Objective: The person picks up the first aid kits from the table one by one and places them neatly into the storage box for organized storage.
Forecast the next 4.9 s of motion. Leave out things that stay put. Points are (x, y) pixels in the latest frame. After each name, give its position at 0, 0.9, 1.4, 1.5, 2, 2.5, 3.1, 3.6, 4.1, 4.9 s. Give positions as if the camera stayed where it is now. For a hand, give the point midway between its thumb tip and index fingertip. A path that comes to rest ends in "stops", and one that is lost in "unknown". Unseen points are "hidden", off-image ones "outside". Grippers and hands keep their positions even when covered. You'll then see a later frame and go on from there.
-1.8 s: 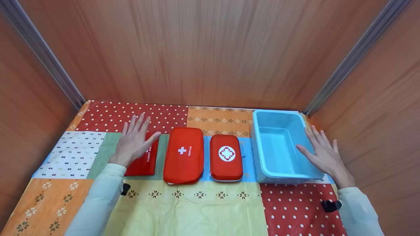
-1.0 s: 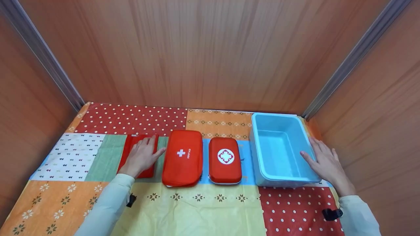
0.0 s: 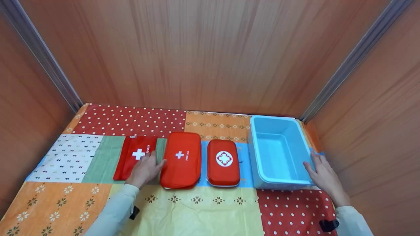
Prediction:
large red soft first aid case: (181, 160) (181, 160) (181, 160) (181, 160) (183, 160) (184, 160) (186, 160) (187, 159) (187, 155) (189, 139)
left hand: (159, 160) (163, 167) (162, 168) (162, 167) (164, 166) (165, 168) (167, 168) (168, 166) (168, 158) (169, 144)

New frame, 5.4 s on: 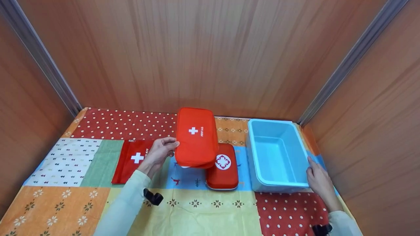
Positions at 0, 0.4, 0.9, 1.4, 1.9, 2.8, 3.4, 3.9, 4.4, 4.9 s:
large red soft first aid case: (196, 137) (213, 135) (235, 136) (249, 137) (264, 141) (275, 150) (277, 152) (277, 153) (272, 160) (272, 160)
left hand: (176, 141) (192, 138) (215, 136) (229, 135) (244, 137) (261, 141) (266, 141) (266, 141) (263, 145) (245, 138)

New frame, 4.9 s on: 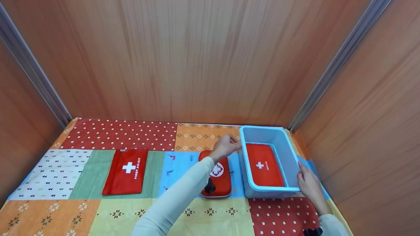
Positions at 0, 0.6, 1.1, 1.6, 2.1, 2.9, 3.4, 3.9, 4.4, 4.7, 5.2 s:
red hard first aid case with round emblem: (217, 174) (217, 174) (217, 174) (217, 174) (217, 174) (214, 173) (214, 173) (215, 173) (215, 172) (214, 172) (212, 166)
left hand: (236, 145) (212, 147) (200, 156) (200, 167) (203, 173) (205, 173) (204, 173) (203, 172) (202, 171) (201, 171) (197, 165)

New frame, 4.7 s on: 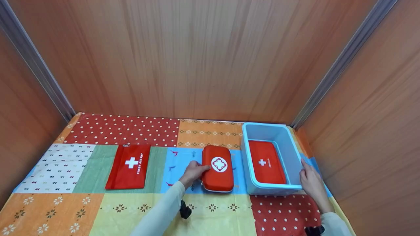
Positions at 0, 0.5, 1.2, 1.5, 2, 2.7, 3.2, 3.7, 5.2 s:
red hard first aid case with round emblem: (218, 168) (216, 162) (216, 149) (219, 144) (229, 138) (242, 139) (249, 144) (253, 149) (258, 159)
left hand: (203, 167) (200, 161) (201, 148) (203, 144) (212, 137) (226, 134) (234, 137) (239, 141) (248, 149)

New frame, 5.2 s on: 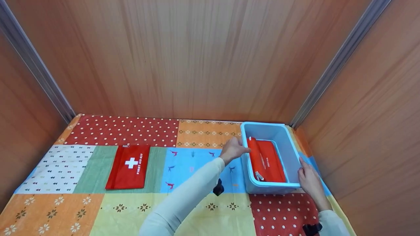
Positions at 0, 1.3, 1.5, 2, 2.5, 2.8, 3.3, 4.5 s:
flat red first aid pouch: (128, 167) (128, 167) (128, 167) (128, 167) (128, 167) (129, 166) (131, 166) (143, 159)
left hand: (246, 149) (179, 146) (157, 147) (132, 160) (116, 171) (113, 175) (114, 176) (126, 162)

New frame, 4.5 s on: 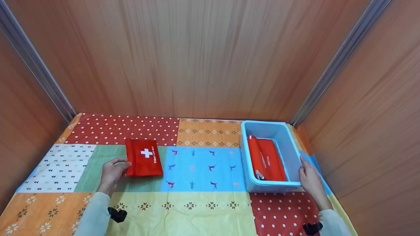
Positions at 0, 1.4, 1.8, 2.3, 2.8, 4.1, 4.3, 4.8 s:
flat red first aid pouch: (144, 158) (156, 142) (164, 138) (176, 133) (189, 130) (233, 136) (240, 140) (245, 146)
left hand: (127, 161) (140, 142) (148, 137) (161, 133) (175, 129) (222, 133) (229, 135) (236, 141)

